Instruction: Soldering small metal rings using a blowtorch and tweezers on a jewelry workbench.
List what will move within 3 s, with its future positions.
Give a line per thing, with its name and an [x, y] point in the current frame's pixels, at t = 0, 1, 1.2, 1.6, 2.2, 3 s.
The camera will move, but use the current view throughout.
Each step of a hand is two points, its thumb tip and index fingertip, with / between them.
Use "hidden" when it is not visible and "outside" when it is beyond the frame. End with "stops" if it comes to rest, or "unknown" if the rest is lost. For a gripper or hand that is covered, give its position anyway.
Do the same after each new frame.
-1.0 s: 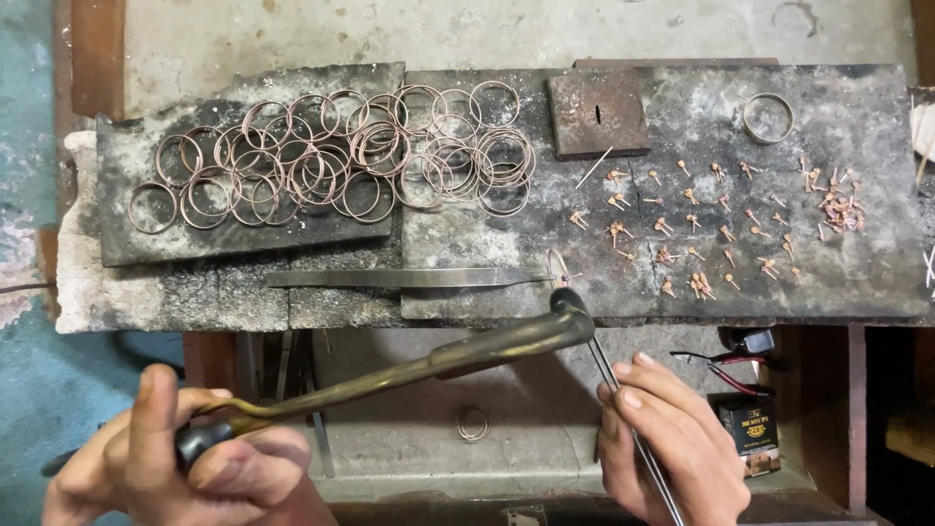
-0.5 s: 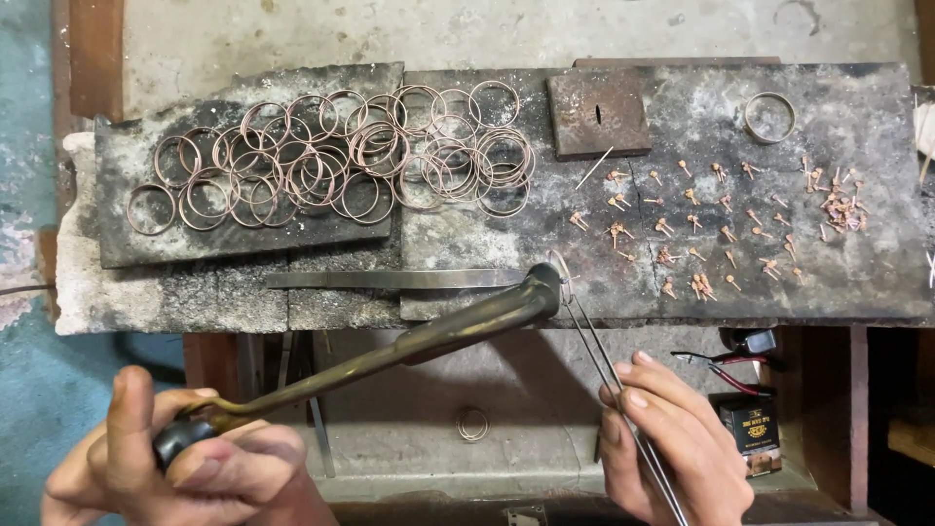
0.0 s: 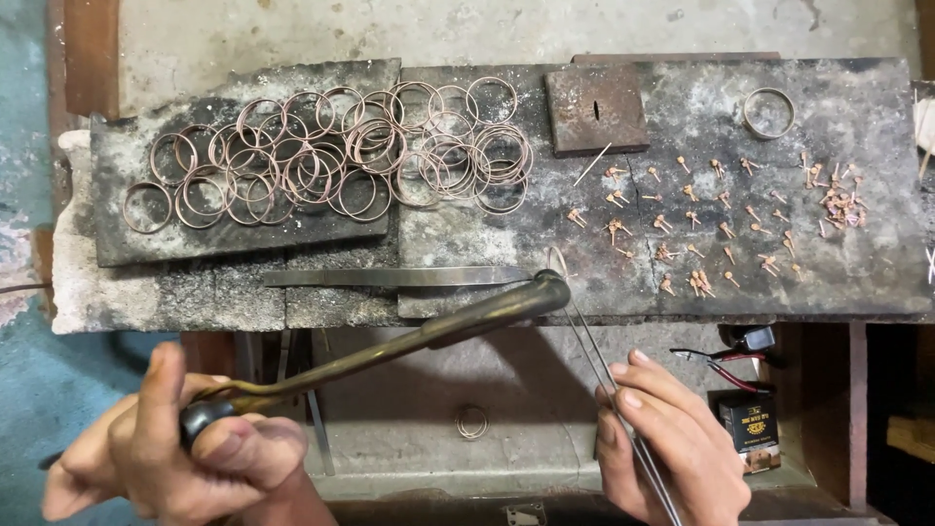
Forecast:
brass blowtorch: [373, 354] [392, 343] [394, 343] [398, 341] [394, 341] [383, 383]
slim steel tweezers: [621, 409] [643, 407] [652, 403] [673, 401] [620, 411] [625, 435]
left hand: [204, 438]/[168, 348] [244, 415]/[209, 333] [244, 413]/[209, 333] [247, 412]/[214, 332] [246, 413]/[209, 333] [193, 462]/[158, 372]
right hand: [609, 414]/[620, 399] [630, 409]/[644, 383] [639, 398]/[646, 371] [648, 382]/[656, 362] [610, 419]/[626, 398] [601, 410]/[613, 397]

